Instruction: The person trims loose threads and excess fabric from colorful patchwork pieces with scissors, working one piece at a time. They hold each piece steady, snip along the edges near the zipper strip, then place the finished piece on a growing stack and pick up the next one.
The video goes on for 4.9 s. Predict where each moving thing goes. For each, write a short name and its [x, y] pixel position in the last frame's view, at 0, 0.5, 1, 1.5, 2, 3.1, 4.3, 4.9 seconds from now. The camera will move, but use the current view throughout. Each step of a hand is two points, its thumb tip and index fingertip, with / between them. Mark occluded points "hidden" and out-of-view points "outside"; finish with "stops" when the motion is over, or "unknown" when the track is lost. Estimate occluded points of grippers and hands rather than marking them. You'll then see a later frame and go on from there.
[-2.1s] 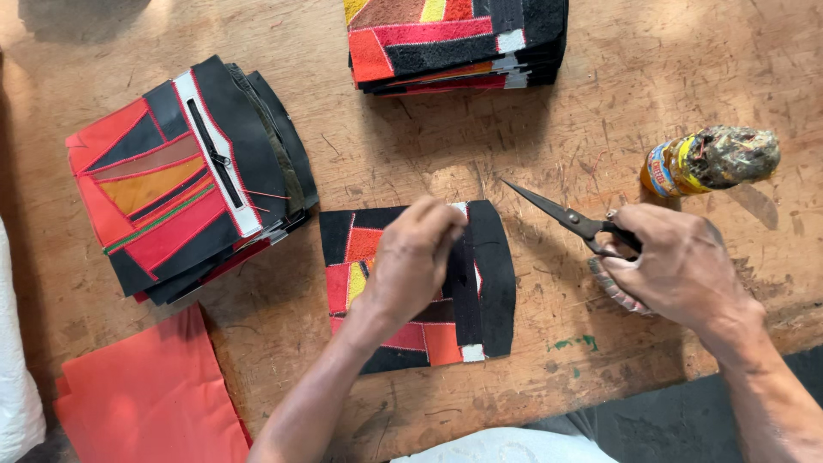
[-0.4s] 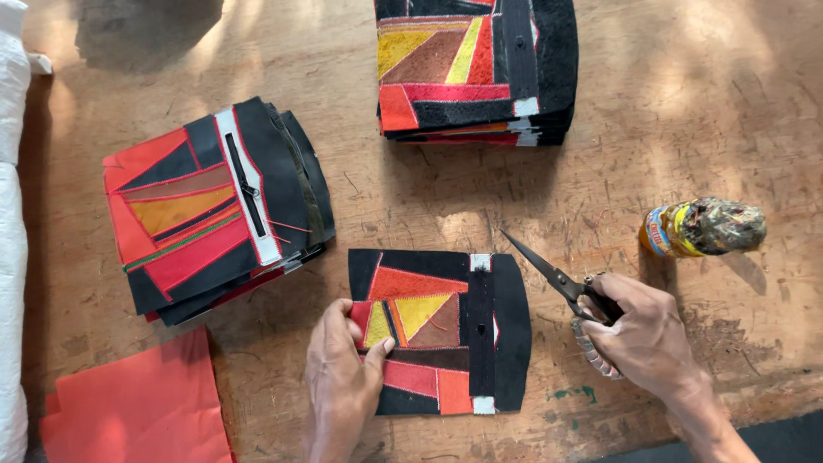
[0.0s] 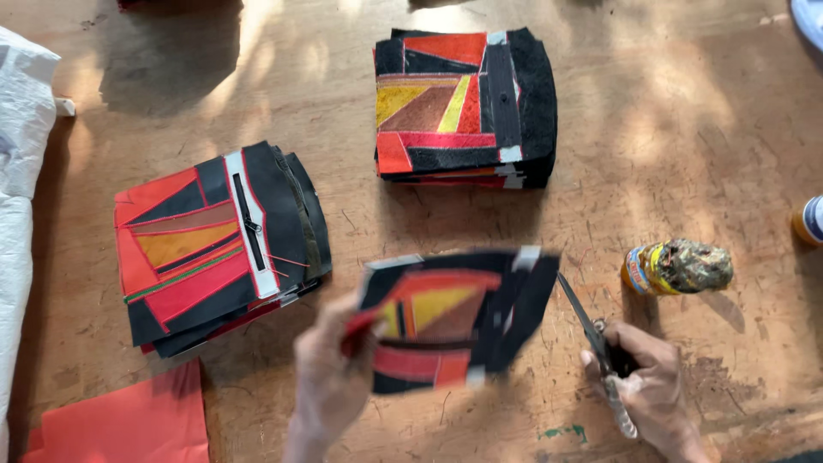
black scissors with cloth-wrapped handles: [598, 342] [573, 344] [570, 314] [558, 311] [575, 310] [588, 359] [564, 370] [595, 378]
patchwork piece with yellow triangle and pink strip: [455, 319] [461, 96] [462, 132] stops
patchwork piece with ochre wedge and black triangle: [208, 244] [208, 244] [208, 244] [210, 239] [366, 271] [431, 307] stops
left hand: [378, 319]/[365, 298] [409, 87]/[379, 54] [444, 243]/[459, 215] [295, 300]/[269, 226] [418, 321]/[431, 286] [484, 352]/[489, 347] [472, 328]/[478, 324] [473, 368]/[477, 362]
right hand: [582, 355]/[599, 358] [570, 358]/[587, 354] [564, 341]/[580, 336] [552, 338]/[575, 335] [562, 334]/[573, 332] [612, 391]/[616, 353] [582, 392]/[596, 361] [619, 412]/[629, 366]

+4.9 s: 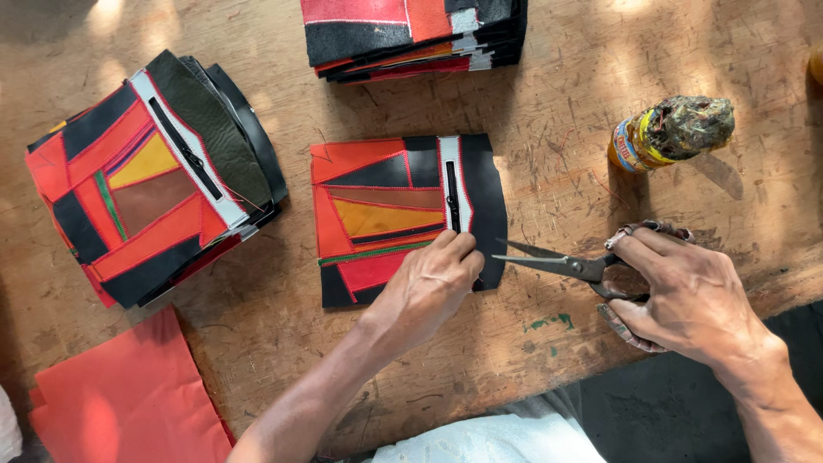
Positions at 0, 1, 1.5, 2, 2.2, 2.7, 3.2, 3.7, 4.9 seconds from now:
black scissors with cloth-wrapped handles: [586, 269] [573, 239] [584, 229] [562, 251] [555, 247] [552, 243] [551, 245] [553, 245] [555, 239]
patchwork piece with ochre wedge and black triangle: [408, 219] [400, 199] [408, 282] stops
left hand: [460, 276]/[463, 270] [400, 277]/[417, 245] [415, 203]/[426, 187] [442, 201]/[438, 195] [453, 203]/[442, 204] [439, 192]/[433, 201] [438, 199]/[447, 207] [457, 201]/[453, 196] [446, 193]/[447, 198]
right hand: [612, 298]/[622, 251] [593, 260]/[604, 242] [601, 260]/[618, 238] [587, 270]/[600, 242] [578, 272]/[592, 242] [574, 271]/[586, 229] [573, 273]/[583, 229] [575, 273]/[583, 228] [577, 271]/[588, 219]

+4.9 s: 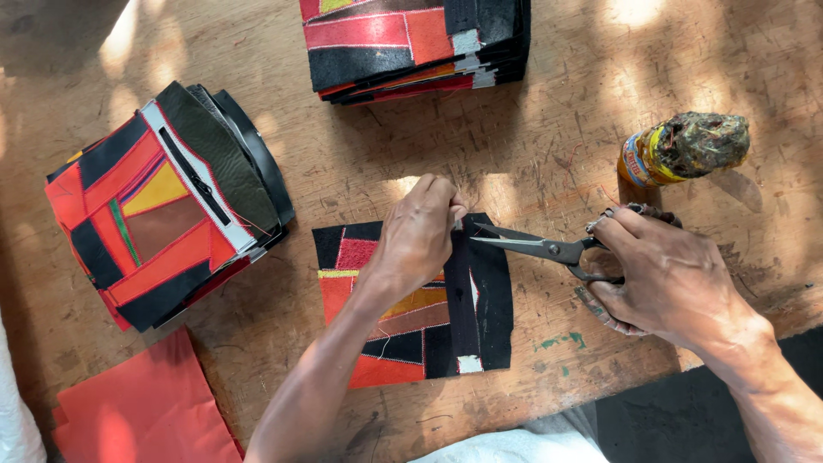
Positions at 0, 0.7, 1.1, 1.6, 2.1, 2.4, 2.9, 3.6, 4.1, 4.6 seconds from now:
black scissors with cloth-wrapped handles: [566, 252] [554, 251] [551, 252] [550, 253] [551, 253] [550, 253] [551, 251] [586, 261] [553, 267] [566, 262]
left hand: [453, 207]/[455, 212] [455, 207]/[451, 218] [461, 217]/[463, 224] [471, 227]/[460, 234] [463, 206]/[455, 223] [475, 234]/[468, 232] [465, 225]/[459, 233] [463, 250]/[463, 254] [463, 242]/[458, 247] [376, 269]/[325, 250]
right hand: [589, 284]/[599, 232] [577, 280]/[583, 228] [580, 277]/[583, 231] [579, 279]/[582, 230] [581, 278]/[586, 232] [578, 280]/[585, 232] [586, 274]/[591, 244] [612, 294]/[616, 238] [580, 294]/[584, 253] [583, 283]/[602, 266]

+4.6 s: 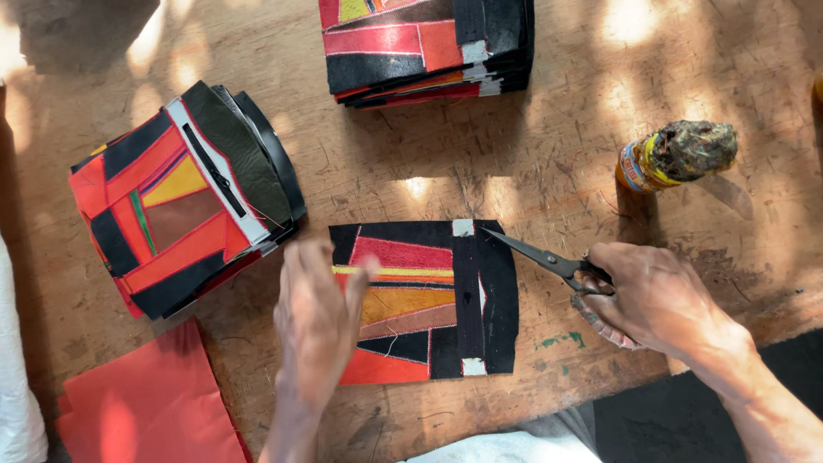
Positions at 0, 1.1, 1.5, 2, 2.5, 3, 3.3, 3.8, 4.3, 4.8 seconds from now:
black scissors with cloth-wrapped handles: [566, 268] [604, 231] [577, 231] [574, 223] [606, 203] [579, 225] [574, 228] [583, 235] [561, 268] [561, 264]
patchwork piece with ochre wedge and black triangle: [422, 302] outside [416, 39] stops
patchwork piece with olive flap and green stripe: [180, 201] [180, 201] [180, 201] [179, 195] [389, 232] [403, 245] stops
left hand: [382, 268]/[334, 249] outside [350, 212]/[321, 143] [267, 243]/[233, 192] [445, 281]/[444, 272] [471, 284]/[482, 277] [467, 266]/[472, 266] [476, 250]/[461, 237] [474, 246]/[463, 241] [467, 249]/[470, 242]
right hand: [582, 288]/[601, 271] [593, 250]/[608, 250] [570, 254]/[583, 250] [567, 249]/[578, 239] [584, 230]/[594, 228] [562, 246]/[575, 242] [557, 248]/[568, 243] [580, 272]/[600, 251] [593, 287]/[596, 254] [597, 279]/[595, 246]

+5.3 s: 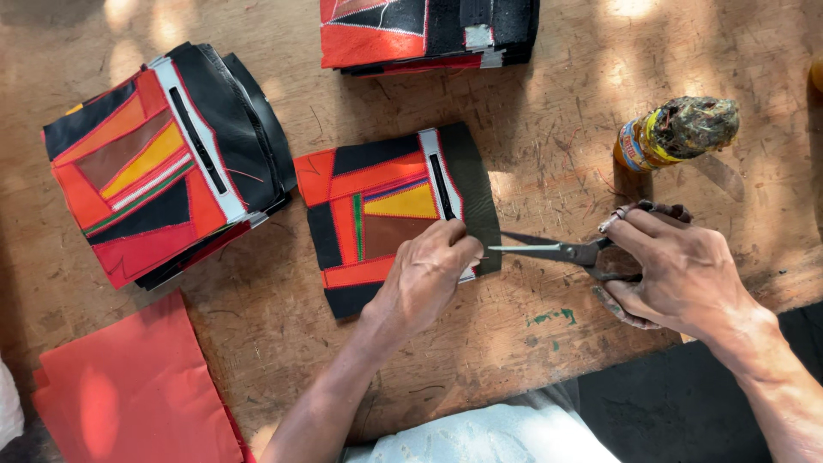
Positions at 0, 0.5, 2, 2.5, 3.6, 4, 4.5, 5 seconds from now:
black scissors with cloth-wrapped handles: [583, 253] [550, 261] [590, 215] [550, 234] [553, 209] [573, 211] [552, 244] [529, 237]
patchwork piece with olive flap and green stripe: [397, 219] [396, 219] [406, 277] stops
left hand: [459, 256]/[472, 251] [456, 241]/[458, 241] [399, 196]/[420, 170] [417, 211]/[431, 203] [390, 175]/[404, 159] [439, 242]/[443, 238] [444, 218]/[435, 214] [443, 211]/[435, 209]
right hand: [608, 278]/[613, 233] [585, 272]/[584, 242] [614, 243]/[633, 215] [578, 261]/[585, 217] [572, 231]/[594, 222] [594, 240]/[613, 209] [578, 271]/[589, 225] [553, 262]/[563, 226]

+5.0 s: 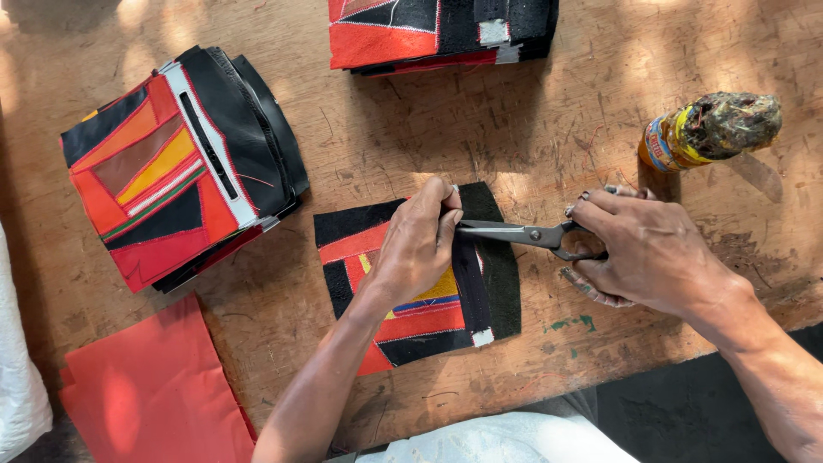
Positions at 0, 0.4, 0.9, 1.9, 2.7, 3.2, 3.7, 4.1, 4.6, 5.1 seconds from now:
black scissors with cloth-wrapped handles: [547, 237] [559, 244] [610, 206] [595, 205] [594, 194] [614, 255] [564, 253] [561, 245] [577, 259] [564, 253]
patchwork piece with olive flap and green stripe: [419, 278] [421, 279] [436, 233] [430, 2] stops
patchwork piece with white and green stripes: [175, 170] [175, 170] [175, 170] [174, 169] [402, 213] stops
left hand: [457, 211]/[449, 209] [386, 305]/[314, 261] [339, 254]/[332, 241] [298, 207]/[258, 135] [456, 272]/[459, 259] [469, 241]/[467, 237] [465, 226]/[458, 212] [461, 221]/[466, 213] [453, 244]/[467, 239] [442, 249]/[451, 238]
right hand: [573, 263]/[583, 226] [578, 270]/[594, 245] [604, 229]/[621, 225] [614, 234]/[617, 220] [603, 217]/[605, 203] [646, 289]/[647, 236] [595, 276]/[597, 229] [587, 261]/[599, 233] [608, 270]/[618, 239] [593, 267]/[592, 226]

